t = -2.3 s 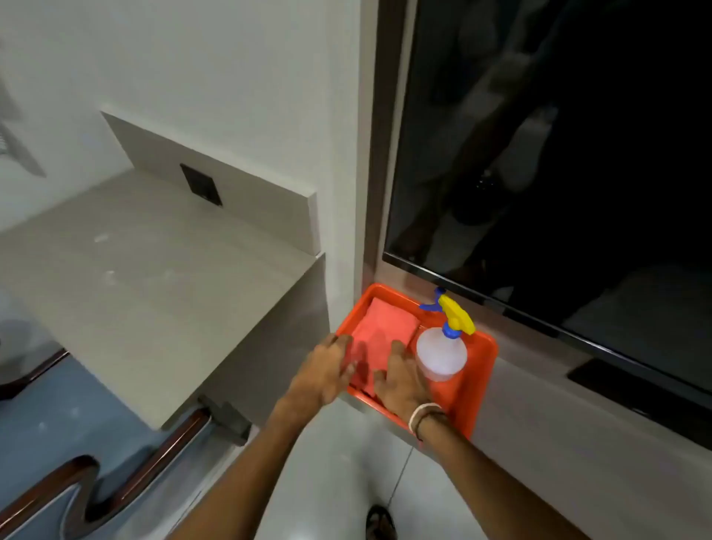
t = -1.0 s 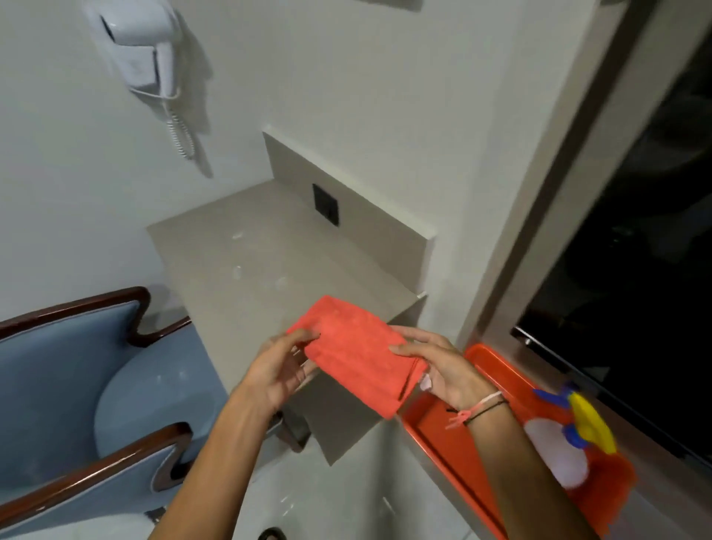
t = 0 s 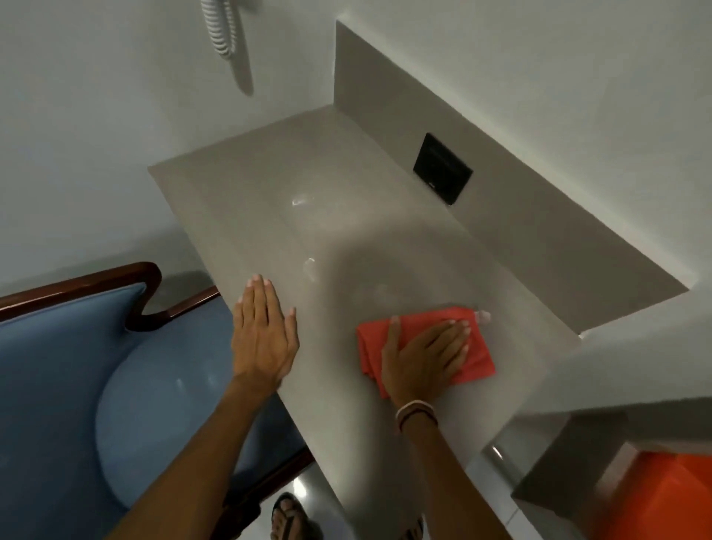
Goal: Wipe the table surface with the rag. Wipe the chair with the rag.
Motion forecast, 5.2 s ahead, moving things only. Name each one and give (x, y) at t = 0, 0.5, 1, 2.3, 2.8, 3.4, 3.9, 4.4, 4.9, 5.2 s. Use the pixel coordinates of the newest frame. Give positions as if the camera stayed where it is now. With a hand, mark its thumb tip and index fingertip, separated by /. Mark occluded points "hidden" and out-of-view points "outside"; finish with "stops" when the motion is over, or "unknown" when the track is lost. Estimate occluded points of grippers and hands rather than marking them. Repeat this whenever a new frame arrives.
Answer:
red folded rag: (425, 350) (354, 308) (405, 229) (324, 260) (371, 283) (206, 347) (208, 363) (216, 352) (245, 399) (174, 402)
left hand: (287, 311)/(261, 285) (268, 294)/(247, 268) (253, 278)/(239, 253) (248, 277)/(235, 250) (244, 275)/(234, 250) (107, 335)/(89, 311) (115, 409)/(100, 395) (139, 440)/(122, 425) stops
right hand: (394, 321)/(444, 328) (332, 319)/(342, 271) (379, 218)/(396, 199) (301, 264)/(301, 230) (336, 287)/(345, 249) (202, 341)/(189, 314) (198, 373)/(198, 343) (198, 360)/(203, 330) (238, 413)/(223, 381) (164, 417)/(149, 387)

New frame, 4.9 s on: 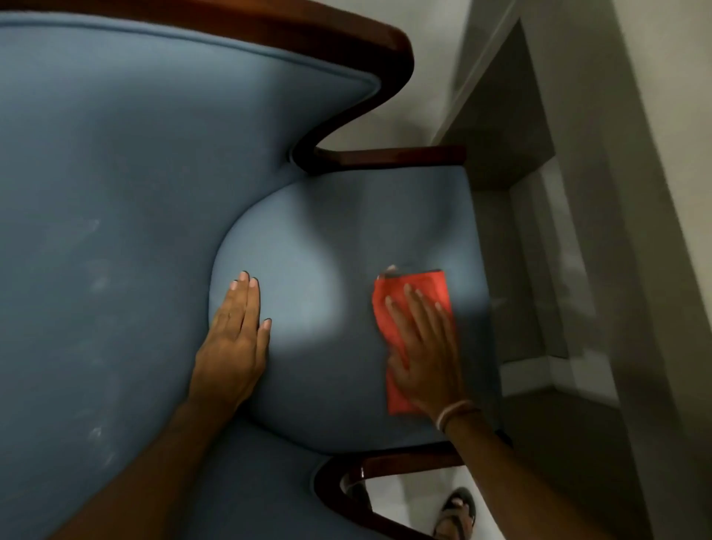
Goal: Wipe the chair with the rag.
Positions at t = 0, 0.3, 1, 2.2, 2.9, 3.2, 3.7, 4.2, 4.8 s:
red folded rag: (414, 340) (325, 296) (330, 296) (360, 249) (339, 276) (265, 310) (327, 258) (329, 309) (392, 386)
left hand: (263, 322)/(248, 287) (261, 322)/(247, 288) (263, 322)/(251, 288) (389, 260)/(391, 220) (372, 280)/(363, 241) (303, 302)/(274, 266) (375, 260)/(350, 216) (344, 314)/(339, 265) (399, 310)/(369, 233)
right hand: (397, 353)/(395, 298) (305, 309)/(299, 257) (304, 302)/(311, 254) (550, 162)/outside (515, 165)/outside (490, 162)/outside (487, 169)/outside (491, 158)/(602, 10) (393, 293)/(332, 246)

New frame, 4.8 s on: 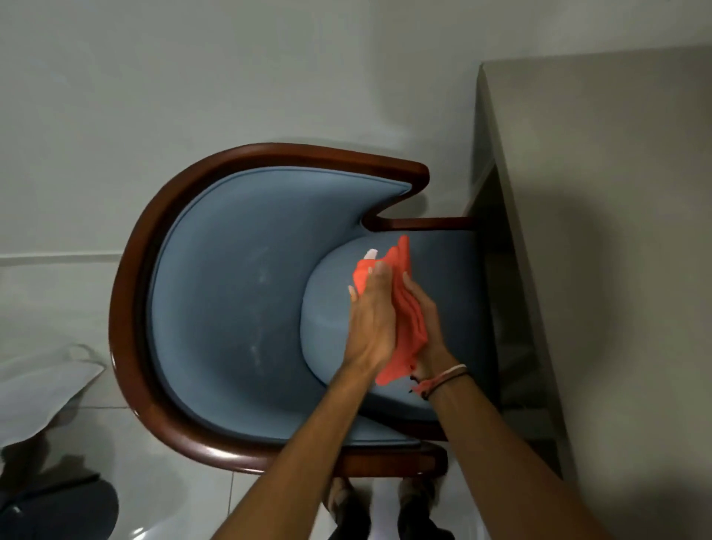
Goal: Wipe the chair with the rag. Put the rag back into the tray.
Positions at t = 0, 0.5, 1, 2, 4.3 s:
red folded rag: (395, 312) (322, 280) (229, 296) (247, 353) (626, 441)
left hand: (393, 269)/(389, 250) (157, 234)/(155, 197) (162, 231)/(158, 190) (164, 219)/(155, 183) (535, 371)/(525, 352)
right hand: (400, 278)/(376, 257) (324, 256)/(328, 249) (216, 300)/(228, 272) (232, 349)/(248, 321) outside/(680, 435)

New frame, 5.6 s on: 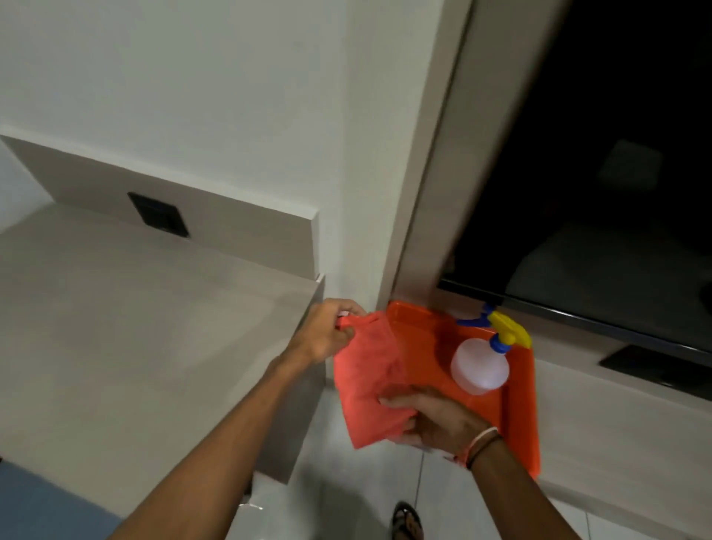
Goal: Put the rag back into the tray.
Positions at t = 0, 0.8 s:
red folded rag: (370, 379) (424, 363)
left hand: (343, 332)/(365, 322) (422, 353)/(421, 315)
right hand: (376, 413)/(379, 401) (420, 379)/(441, 362)

